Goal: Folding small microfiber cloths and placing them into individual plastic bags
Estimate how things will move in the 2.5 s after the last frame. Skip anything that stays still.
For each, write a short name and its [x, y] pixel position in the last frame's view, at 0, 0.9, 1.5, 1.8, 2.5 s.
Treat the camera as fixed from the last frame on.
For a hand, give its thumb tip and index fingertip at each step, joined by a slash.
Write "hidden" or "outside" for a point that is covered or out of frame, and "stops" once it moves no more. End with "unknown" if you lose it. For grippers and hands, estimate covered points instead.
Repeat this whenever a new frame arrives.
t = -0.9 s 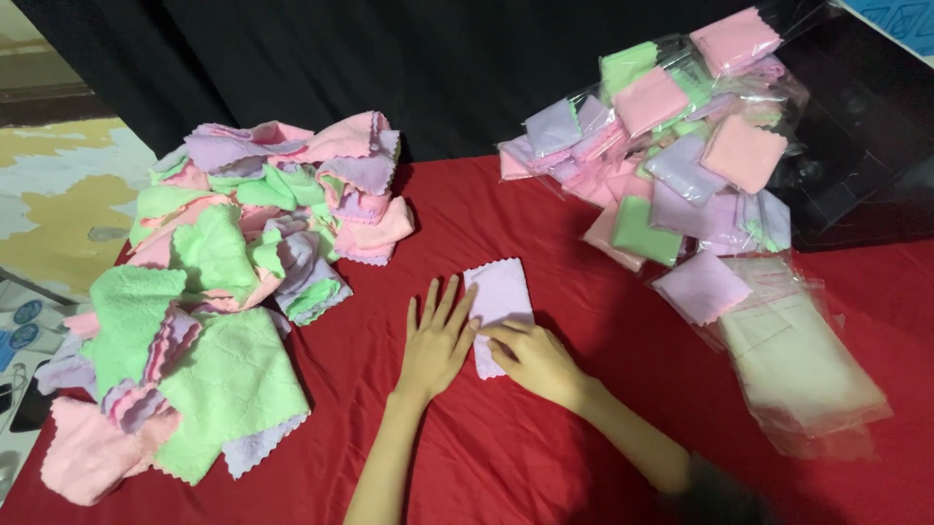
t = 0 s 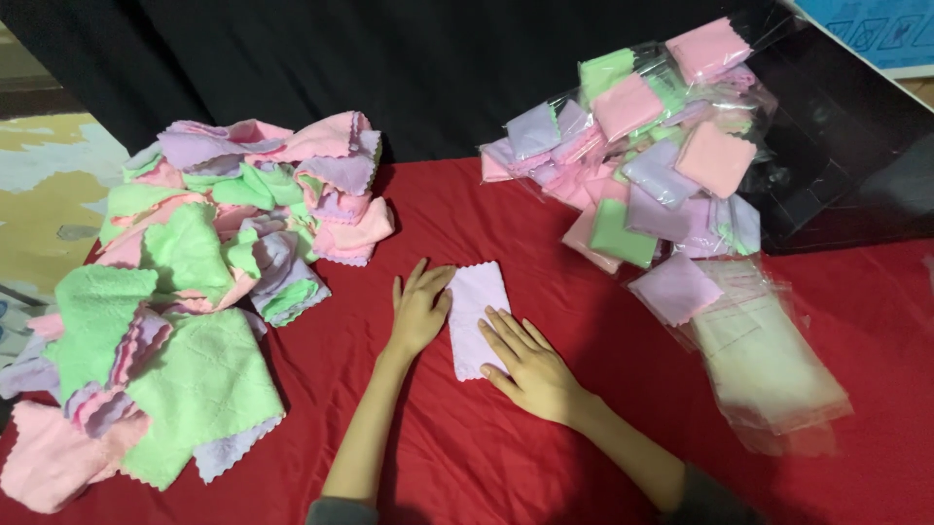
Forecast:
lavender microfiber cloth: [479, 319] [478, 318] [487, 338] stops
left hand: [449, 294]/[457, 273] [453, 373]/[463, 324] [467, 362]/[460, 362] [464, 350]/[455, 367] [493, 376]/[485, 326]
right hand: [484, 370]/[479, 324] [514, 342]/[504, 336] [523, 333]/[517, 334] [521, 330]/[516, 334] [498, 360]/[488, 322]

